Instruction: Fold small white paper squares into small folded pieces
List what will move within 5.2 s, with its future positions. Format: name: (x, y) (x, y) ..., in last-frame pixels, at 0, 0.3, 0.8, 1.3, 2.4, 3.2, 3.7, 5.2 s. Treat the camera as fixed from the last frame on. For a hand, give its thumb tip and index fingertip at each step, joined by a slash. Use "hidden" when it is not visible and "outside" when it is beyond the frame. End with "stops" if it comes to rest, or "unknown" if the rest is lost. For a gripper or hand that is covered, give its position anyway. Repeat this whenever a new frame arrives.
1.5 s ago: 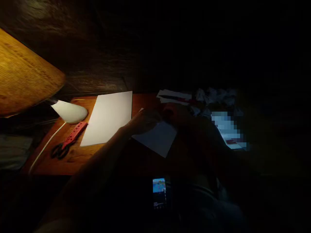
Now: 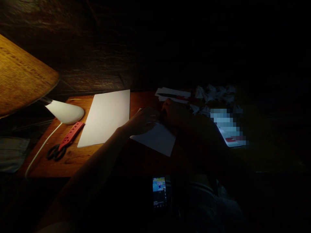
right hand: (162, 113)/(162, 114) (161, 114)/(162, 115) (162, 113)/(161, 111) (161, 114)/(159, 110) (161, 114)/(157, 107) stops

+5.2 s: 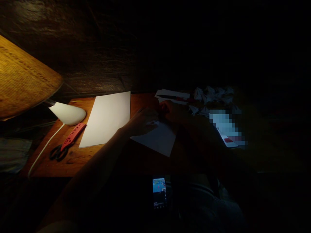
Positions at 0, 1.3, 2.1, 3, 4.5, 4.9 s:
left hand: (156, 126)/(159, 122) (154, 118)/(156, 121) (153, 118)/(155, 120) (156, 122)/(160, 123) stops
right hand: (164, 115)/(158, 107) (159, 114)/(160, 113) (158, 119)/(157, 117) (163, 114)/(162, 115) stops

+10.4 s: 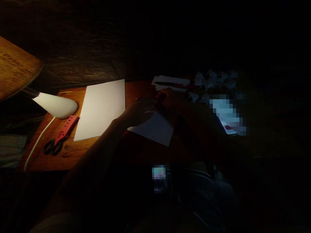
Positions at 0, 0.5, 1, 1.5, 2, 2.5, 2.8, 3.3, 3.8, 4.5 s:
right hand: (160, 103)/(155, 100) (160, 103)/(156, 100) (156, 106)/(156, 103) (156, 103)/(156, 102) (157, 104)/(157, 103) (157, 103)/(157, 104) stops

